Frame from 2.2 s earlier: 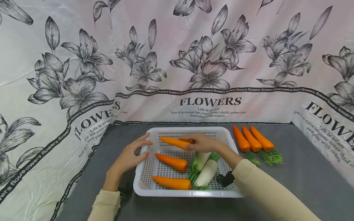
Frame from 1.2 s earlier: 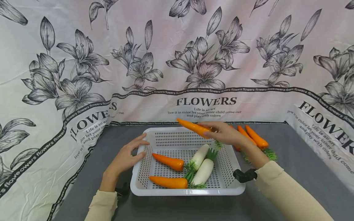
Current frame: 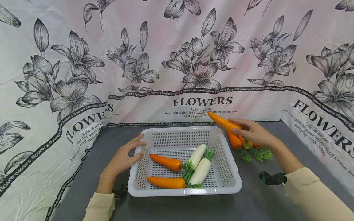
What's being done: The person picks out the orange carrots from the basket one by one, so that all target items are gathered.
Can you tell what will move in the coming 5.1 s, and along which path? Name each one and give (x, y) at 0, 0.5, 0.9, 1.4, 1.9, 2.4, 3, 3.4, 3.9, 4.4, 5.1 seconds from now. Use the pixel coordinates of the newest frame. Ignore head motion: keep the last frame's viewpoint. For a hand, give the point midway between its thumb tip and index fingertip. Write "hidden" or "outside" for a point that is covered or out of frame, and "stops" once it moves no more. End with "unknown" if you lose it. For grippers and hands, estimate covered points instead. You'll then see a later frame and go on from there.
orange carrot with green leaves: (226, 124) (243, 125) (253, 126) (263, 131) (261, 133) stops
right hand: (232, 125) (248, 125) (258, 127) (267, 132) (266, 135) (266, 135) (266, 135) (266, 135) (267, 133) (254, 119) (217, 108)

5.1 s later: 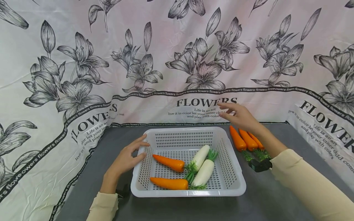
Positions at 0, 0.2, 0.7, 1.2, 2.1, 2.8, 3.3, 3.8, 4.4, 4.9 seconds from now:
dark orange carrot with green leaves: (170, 163) (170, 163) (170, 163) (170, 163) (170, 163) (171, 160) (172, 154) (173, 152) stops
right hand: (221, 109) (211, 111) (195, 123) (184, 136) (177, 155) (177, 161) (177, 154) (178, 153) stops

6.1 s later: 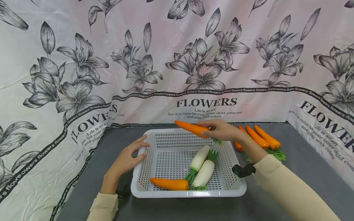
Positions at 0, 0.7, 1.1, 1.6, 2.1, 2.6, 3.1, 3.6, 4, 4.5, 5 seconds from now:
dark orange carrot with green leaves: (194, 128) (224, 127) (240, 126) (261, 126) (278, 131) (279, 134) (277, 135) stops
right hand: (201, 129) (230, 127) (246, 127) (266, 127) (284, 133) (285, 135) (284, 136) (284, 138) (284, 138) (285, 135) (271, 122)

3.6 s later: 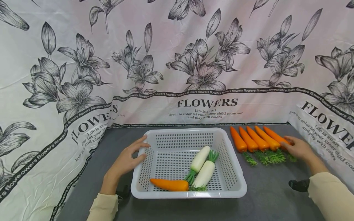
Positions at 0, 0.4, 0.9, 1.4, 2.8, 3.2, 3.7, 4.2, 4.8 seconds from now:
right hand: (284, 139) (285, 139) (286, 136) (272, 123) (200, 129) (188, 141) (180, 159) (178, 174) (178, 183)

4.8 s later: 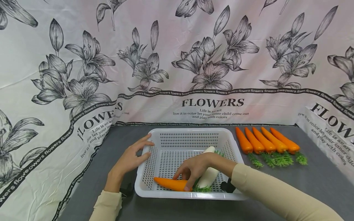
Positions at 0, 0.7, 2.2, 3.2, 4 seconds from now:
orange carrot with green leaves: (174, 184) (174, 175) (204, 139) (251, 129) (287, 129)
right hand: (182, 183) (182, 172) (213, 138) (257, 130) (291, 131)

